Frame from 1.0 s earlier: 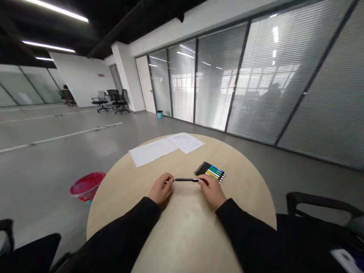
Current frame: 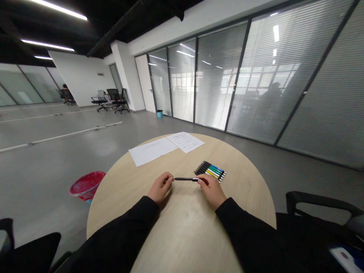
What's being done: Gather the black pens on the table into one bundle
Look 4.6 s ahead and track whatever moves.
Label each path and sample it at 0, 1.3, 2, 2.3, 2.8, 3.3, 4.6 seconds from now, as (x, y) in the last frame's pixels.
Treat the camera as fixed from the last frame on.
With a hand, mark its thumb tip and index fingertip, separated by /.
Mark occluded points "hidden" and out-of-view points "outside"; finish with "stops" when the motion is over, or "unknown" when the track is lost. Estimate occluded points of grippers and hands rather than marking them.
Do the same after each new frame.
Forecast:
right hand: (199, 180)/(195, 179) (196, 187)/(192, 187) stops

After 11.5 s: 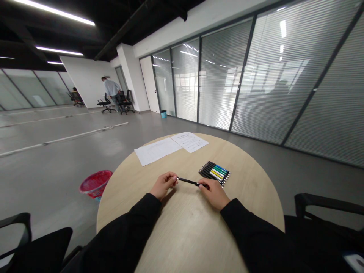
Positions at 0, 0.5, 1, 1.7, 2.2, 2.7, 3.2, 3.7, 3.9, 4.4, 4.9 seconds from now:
left hand: (179, 177)/(177, 180) (178, 176)/(176, 182) (179, 176)/(176, 183) (181, 179)/(178, 181) (178, 175)/(178, 179) (181, 177)/(176, 186) (179, 175)/(177, 185) (182, 177)/(179, 181) (181, 175)/(175, 187) (180, 175)/(178, 183) (182, 181)/(180, 180)

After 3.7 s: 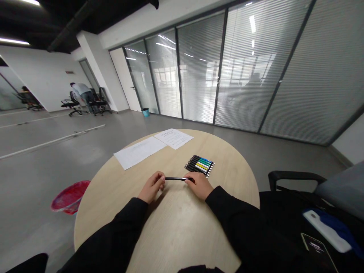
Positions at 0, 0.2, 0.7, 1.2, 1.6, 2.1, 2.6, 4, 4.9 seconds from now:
black pen: (179, 179) (177, 179) (178, 178) (178, 179) (178, 180) (177, 180) (171, 178) stops
left hand: (166, 176)/(164, 181) (165, 175)/(160, 187) (164, 175)/(163, 183) (167, 181)/(165, 180) (165, 175)/(161, 187) (165, 176)/(161, 183) (168, 172)/(167, 175) (174, 177)/(173, 178) (174, 177)/(173, 179)
right hand: (186, 180)/(183, 181) (186, 181)/(182, 181) (186, 180)/(183, 180) (186, 180)/(183, 181) (186, 181)/(182, 181) (185, 182)/(181, 183) (177, 193)/(173, 193) (175, 195)/(172, 197) (176, 197)/(172, 198)

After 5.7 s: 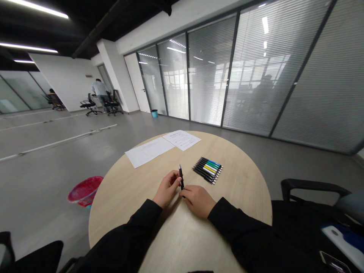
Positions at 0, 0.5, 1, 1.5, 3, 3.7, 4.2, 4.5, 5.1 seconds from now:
black pen: (181, 180) (182, 180) (180, 180) (180, 180) (199, 178) stops
left hand: (183, 178)/(182, 180) (183, 178)/(181, 179) (181, 176)/(179, 178) (173, 175)/(171, 175) (174, 183)/(174, 185) stops
right hand: (186, 198)/(181, 199) (186, 198)/(182, 199) (185, 201)/(180, 197) (191, 189)/(186, 190) (210, 184)/(211, 186) (213, 185)/(213, 186) stops

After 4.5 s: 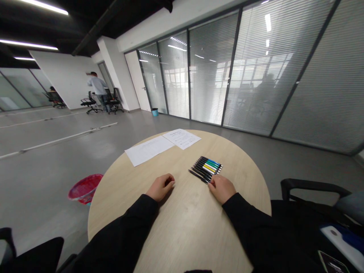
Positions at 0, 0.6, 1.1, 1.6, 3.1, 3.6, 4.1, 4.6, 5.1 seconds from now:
right hand: (211, 183)/(213, 186) (211, 183)/(214, 186) (211, 182)/(213, 186) (211, 182)/(213, 186) (200, 177)/(209, 160) (200, 177)/(209, 160) (202, 176)/(208, 162) (204, 175)/(207, 166) (209, 176)/(206, 169)

